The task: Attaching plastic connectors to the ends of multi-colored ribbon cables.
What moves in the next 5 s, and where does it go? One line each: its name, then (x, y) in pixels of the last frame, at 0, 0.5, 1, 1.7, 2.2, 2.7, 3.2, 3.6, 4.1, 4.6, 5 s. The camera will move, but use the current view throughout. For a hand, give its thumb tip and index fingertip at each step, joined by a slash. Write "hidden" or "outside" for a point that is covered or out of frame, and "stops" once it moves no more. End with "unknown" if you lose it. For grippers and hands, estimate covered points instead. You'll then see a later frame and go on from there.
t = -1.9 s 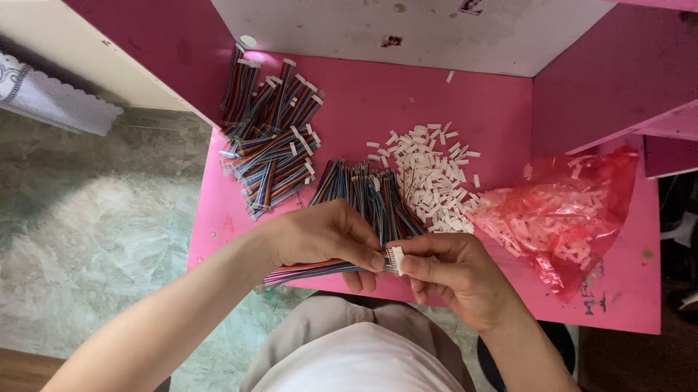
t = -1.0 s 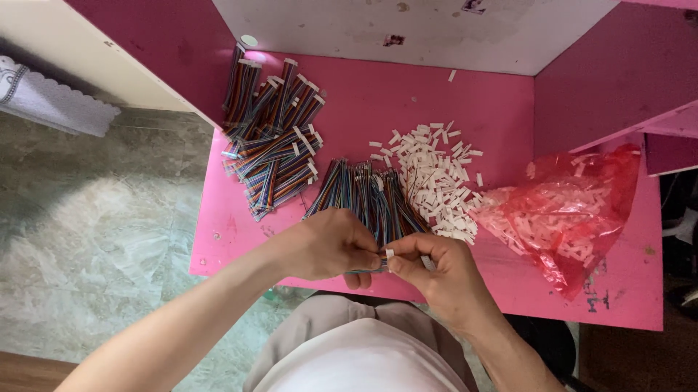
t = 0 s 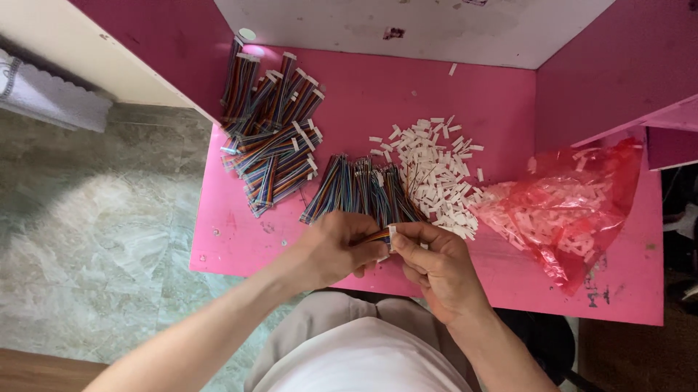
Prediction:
multi-colored ribbon cable: hidden hidden hidden (360, 218) (361, 271) (364, 275) (359, 265) (340, 278) (335, 282) (326, 274) (325, 272)
white plastic connector: hidden hidden hidden hidden hidden hidden hidden (391, 243) (391, 258) (395, 262) (397, 261)
left hand: (383, 253)/(378, 260) (305, 203)/(299, 206) (366, 282)/(351, 272) (361, 226)/(376, 223) (391, 237)/(398, 239) (397, 239)/(380, 261) (391, 232)/(393, 239) (380, 261)/(387, 267) (378, 280)/(386, 288) (374, 273)/(377, 281) (375, 271)/(380, 280)
right hand: (395, 242)/(390, 234) (431, 217)/(427, 216) (365, 259)/(364, 270) (373, 283)/(371, 289) (422, 214)/(398, 219) (406, 211)/(390, 221) (401, 208)/(394, 220) (406, 259)/(390, 222) (405, 266)/(392, 255) (412, 265)/(393, 253) (412, 264)/(395, 252)

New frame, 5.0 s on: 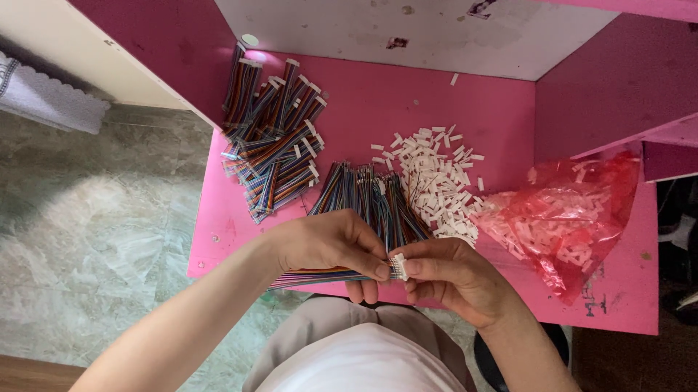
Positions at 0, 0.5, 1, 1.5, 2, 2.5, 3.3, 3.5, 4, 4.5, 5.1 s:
multi-colored ribbon cable: (330, 277) (330, 276) (334, 278) (334, 276) (339, 273) (353, 253) (264, 173) hidden hidden hidden hidden
white plastic connector: (400, 266) (398, 262) (398, 266) (398, 257) (393, 259) (399, 251) hidden hidden hidden hidden hidden
handful of white plastic connectors: hidden hidden hidden hidden hidden hidden hidden hidden hidden (479, 141) (455, 216)
left hand: (381, 276)/(385, 284) (382, 276)/(385, 283) (385, 278)/(386, 284) (392, 273)/(384, 283) (379, 270)/(378, 283) (380, 260)/(370, 273) (284, 176)/(286, 171) (288, 184)/(284, 167) (298, 213)/(295, 195) (314, 222)/(311, 214) (315, 179)/(315, 171)
right hand: (415, 268)/(398, 257) (412, 265)/(401, 254) (406, 274)/(401, 263) (401, 266)/(397, 255) (394, 268)/(389, 258) (403, 254)/(401, 246) (455, 194)/(452, 192) (452, 155)/(460, 151) (409, 155)/(409, 138) (503, 123)/(488, 114) (454, 192)/(443, 182)

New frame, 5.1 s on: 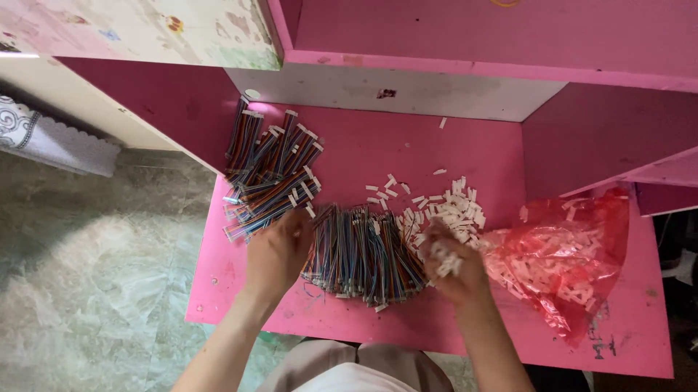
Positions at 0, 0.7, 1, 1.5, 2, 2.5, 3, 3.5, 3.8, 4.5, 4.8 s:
handful of white plastic connectors: (446, 259) (407, 297) (418, 299) (442, 304) (417, 301) (411, 318) (425, 291) (424, 287) (416, 293) (423, 291) (427, 291)
multi-colored ribbon cable: hidden (367, 236) (363, 231) (413, 232) (382, 234) (368, 256) (361, 313) (359, 319) (353, 310) (351, 311) (347, 310)
left hand: (308, 231)/(307, 223) (354, 274)/(358, 266) (353, 267)/(355, 270) (365, 260)/(385, 257) (387, 282)/(400, 268) (359, 239)/(375, 233) (396, 284)/(393, 290) (393, 284)/(393, 291) (390, 272)/(394, 276) (384, 274)/(397, 278) (379, 283)/(390, 286)
right hand: (444, 236)/(433, 225) (392, 265)/(380, 275) (382, 250)/(382, 265) (430, 270)/(417, 279) (388, 296)/(385, 308) (381, 320)/(382, 328) (404, 246)/(409, 271) (392, 254)/(391, 277) (397, 248)/(400, 276) (422, 242)/(395, 256) (416, 269)/(384, 245)

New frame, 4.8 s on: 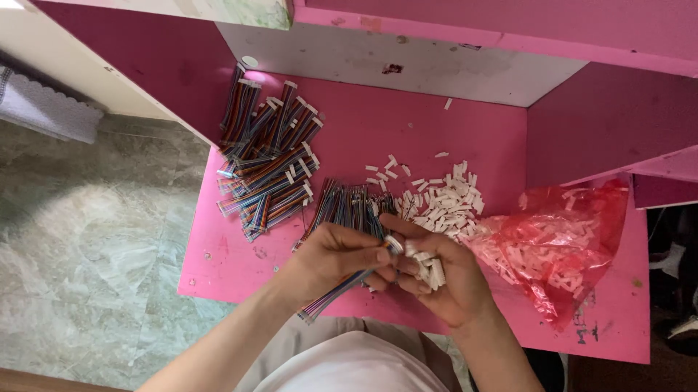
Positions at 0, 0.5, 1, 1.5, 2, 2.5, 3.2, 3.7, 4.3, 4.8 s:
handful of white plastic connectors: (429, 268) (420, 271) (427, 272) (434, 284) (434, 285) (429, 286) (424, 269) (418, 269) (412, 274) (413, 275)
multi-colored ribbon cable: (347, 283) (340, 289) (333, 286) (330, 280) (329, 279) (326, 280) (327, 284) (342, 257) (333, 278) (342, 260)
white plastic connector: hidden (398, 251) (384, 257) (396, 269) (395, 266) (389, 266) (388, 260) (385, 256) stops
left hand: (382, 257)/(392, 261) (381, 274)/(390, 280) (379, 284)/(386, 287) (376, 280)/(380, 286) (376, 275)/(378, 284) (372, 280)/(376, 287) (375, 273)/(377, 284) (365, 267)/(359, 281) (371, 267)/(370, 279) (360, 273)/(345, 284)
right hand: (418, 246)/(387, 220) (416, 250)/(402, 238) (398, 271)/(386, 260) (412, 270)/(394, 256) (411, 269)/(397, 254) (402, 269)/(391, 256) (392, 270)/(390, 258) (390, 263)/(388, 248) (389, 259)/(384, 251) (388, 257)/(385, 247)

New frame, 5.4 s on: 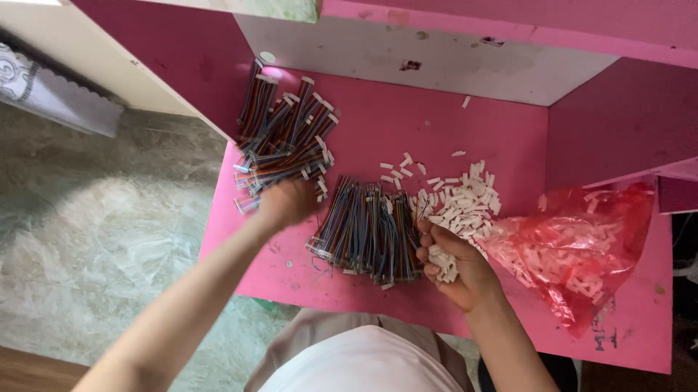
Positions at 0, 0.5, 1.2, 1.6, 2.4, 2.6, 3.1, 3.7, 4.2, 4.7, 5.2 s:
handful of white plastic connectors: (442, 264) (394, 288) (421, 294) (421, 300) (446, 256) (448, 258) (450, 264) (445, 269) (436, 263) (432, 261) (435, 284)
multi-colored ribbon cable: hidden hidden (395, 201) (378, 216) (377, 270) (377, 273) (377, 277) (376, 277) (376, 279) (363, 258) (357, 282)
left hand: (321, 202)/(308, 205) (338, 241)/(339, 247) (396, 263)/(407, 244) (380, 217)/(389, 217) (412, 248)/(411, 245) (411, 245)/(412, 248) (412, 247)/(411, 251) (406, 247)/(402, 251) (409, 250)/(412, 254) (388, 227)/(397, 227) (394, 269)/(406, 267)
right hand: (437, 228)/(423, 225) (370, 254)/(365, 259) (400, 265)/(400, 276) (390, 279)/(385, 290) (424, 213)/(419, 230) (425, 218)/(412, 222) (425, 220)/(417, 232) (427, 217)/(427, 258) (411, 229)/(405, 225) (423, 211)/(406, 214) (417, 264)/(405, 245)

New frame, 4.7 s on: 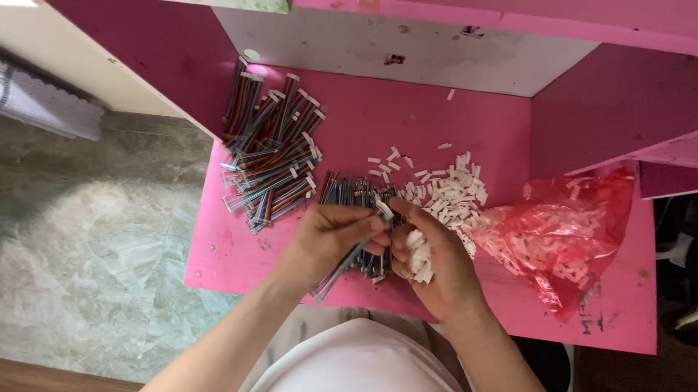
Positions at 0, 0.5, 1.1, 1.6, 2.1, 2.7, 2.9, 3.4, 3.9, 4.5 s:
handful of white plastic connectors: (420, 257) (423, 279) (439, 282) (438, 285) (434, 279) (423, 273) (419, 263) (423, 268) (427, 273) (431, 271)
multi-colored ribbon cable: (350, 256) (345, 281) (334, 282) (328, 282) (326, 276) (329, 269) (336, 267) (344, 255) (339, 245) (333, 244)
white plastic connector: hidden (386, 243) (399, 259) (395, 262) (391, 262) (391, 246) (382, 256) (388, 252) (394, 244) (396, 242)
left hand: (375, 224)/(384, 223) (382, 266)/(393, 263) (375, 276)/(380, 281) (375, 274)/(380, 282) (372, 277)/(375, 282) (382, 258)/(380, 269) (363, 263)/(366, 275) (371, 258)/(363, 276) (381, 254)/(375, 236) (379, 252)/(366, 249)
right hand: (410, 207)/(393, 211) (405, 260)/(393, 241) (414, 261)/(400, 250) (410, 264)/(400, 254) (406, 267)/(398, 256) (398, 258)/(397, 244) (386, 268)/(382, 253) (397, 259)/(392, 245) (401, 246)/(396, 238) (406, 245)/(398, 237)

